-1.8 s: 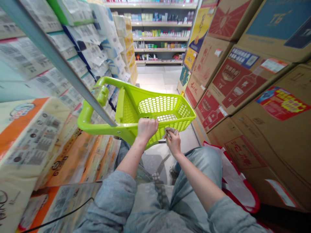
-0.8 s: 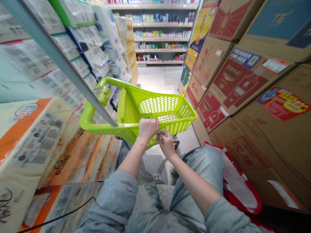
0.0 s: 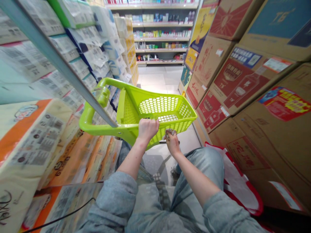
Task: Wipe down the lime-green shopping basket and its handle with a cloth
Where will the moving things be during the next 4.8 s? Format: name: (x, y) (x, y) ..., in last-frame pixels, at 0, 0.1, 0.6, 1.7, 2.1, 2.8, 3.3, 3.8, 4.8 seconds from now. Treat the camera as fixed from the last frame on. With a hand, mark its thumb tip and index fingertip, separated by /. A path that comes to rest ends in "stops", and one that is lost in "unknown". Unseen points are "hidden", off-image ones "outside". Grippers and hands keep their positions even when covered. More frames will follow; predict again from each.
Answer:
grey-white wiping cloth: (170, 133) (169, 135) (174, 132) (188, 119) (174, 119) (168, 127) (181, 124) (161, 128) (172, 126)
left hand: (158, 120)/(153, 126) (158, 120)/(153, 125) (158, 120)/(153, 125) (158, 120)/(153, 126) (158, 121)/(153, 125) (158, 121)/(153, 126) (158, 121)/(153, 126) (157, 122)/(154, 126) (145, 122)/(139, 125)
right hand: (166, 136)/(164, 131) (166, 138)/(164, 133) (172, 134)/(171, 130) (185, 123)/(185, 117) (176, 115)/(176, 111) (166, 122)/(163, 120) (184, 116)/(182, 116) (160, 123)/(159, 120) (175, 118)/(174, 117)

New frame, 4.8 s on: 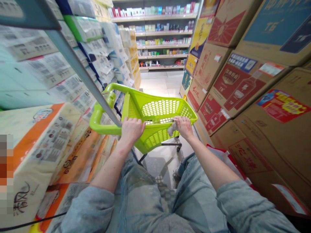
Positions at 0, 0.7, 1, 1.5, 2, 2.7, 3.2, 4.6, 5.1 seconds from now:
grey-white wiping cloth: (173, 127) (157, 129) (164, 128) (155, 128) (174, 124) (174, 123) (152, 125) (150, 125) (168, 122)
left hand: (148, 124)/(142, 126) (147, 125)/(141, 128) (147, 125)/(141, 128) (151, 124)/(145, 126) (150, 124)/(147, 126) (131, 121)/(125, 115) (135, 121)/(129, 114) (142, 121)/(133, 111) (143, 121)/(135, 112)
right hand: (176, 120)/(175, 119) (160, 125)/(158, 122) (166, 125)/(165, 121) (159, 124)/(157, 120) (176, 121)/(174, 118) (177, 119)/(175, 117) (153, 123)/(151, 118) (151, 123)/(149, 117) (168, 119)/(168, 116)

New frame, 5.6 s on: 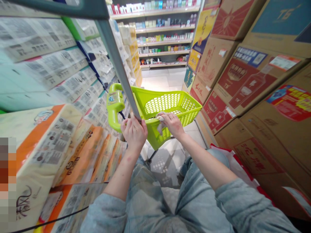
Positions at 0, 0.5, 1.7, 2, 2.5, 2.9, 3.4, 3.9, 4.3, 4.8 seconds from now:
grey-white wiping cloth: (161, 123) (165, 122) (158, 125) (175, 120) (160, 124) (177, 121) (165, 128) (174, 122) (160, 128) (160, 132)
left hand: (144, 122)/(135, 112) (144, 122)/(136, 112) (144, 122)/(136, 112) (144, 121)/(136, 111) (144, 121)/(137, 113) (144, 121)/(140, 117) (144, 121)/(137, 112) (146, 121)/(139, 112) stops
right hand: (162, 121)/(160, 117) (168, 120)/(164, 115) (164, 123)/(159, 117) (179, 118)/(177, 115) (164, 125)/(161, 122) (178, 120)/(178, 119) (166, 127)/(165, 127) (173, 123)/(173, 121) (160, 131)/(157, 129) (160, 130)/(159, 130)

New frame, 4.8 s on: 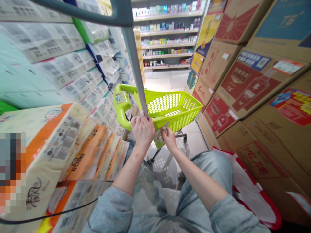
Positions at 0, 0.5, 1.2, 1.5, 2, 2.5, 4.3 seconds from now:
grey-white wiping cloth: (162, 132) (165, 119) (149, 126) (159, 122) (155, 128) (150, 111) (155, 122)
left hand: (150, 120)/(144, 111) (148, 121)/(143, 109) (138, 118)/(137, 125) (138, 118)/(137, 125) (143, 121)/(145, 122) (142, 115)/(146, 120) (138, 113)/(146, 115)
right hand: (162, 130)/(161, 131) (167, 118)/(166, 119) (152, 119)/(149, 119) (159, 116)/(157, 119) (157, 124)/(154, 119) (155, 106)/(154, 105) (160, 122)/(158, 120)

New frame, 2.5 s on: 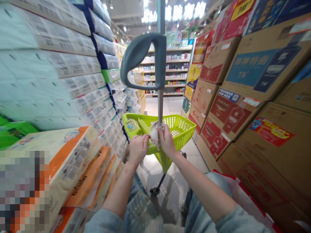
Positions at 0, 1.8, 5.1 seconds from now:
grey-white wiping cloth: (155, 134) (158, 143) (177, 142)
left hand: (148, 137)/(150, 141) (145, 135)/(150, 137) (161, 137)/(162, 145)
right hand: (158, 130)/(158, 129) (162, 143)/(161, 142) (173, 148)/(171, 143)

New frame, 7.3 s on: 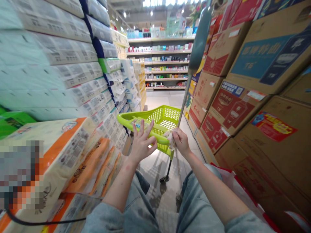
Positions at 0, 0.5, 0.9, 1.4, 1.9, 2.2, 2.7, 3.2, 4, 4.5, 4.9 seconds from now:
grey-white wiping cloth: (171, 139) (170, 141) (166, 137) (166, 137) (172, 138) (168, 135) (169, 133) (172, 133) (176, 126) (169, 126) (166, 128)
left hand: (155, 141)/(153, 143) (160, 140)/(157, 127) (160, 140)/(158, 127) (163, 142)/(160, 127) (145, 127)/(144, 121) (149, 128)/(146, 122) (154, 131)/(150, 123) (149, 126)/(145, 130) (150, 127)/(145, 135) stops
right hand: (173, 132)/(171, 137) (174, 132)/(172, 135) (168, 129)/(171, 135) (168, 130)/(171, 136) (171, 136)/(173, 135) (171, 128)/(174, 133) (172, 127)/(175, 133) (175, 126)/(177, 132) (179, 120)/(181, 127) (169, 122)/(170, 124) (166, 124)/(165, 125)

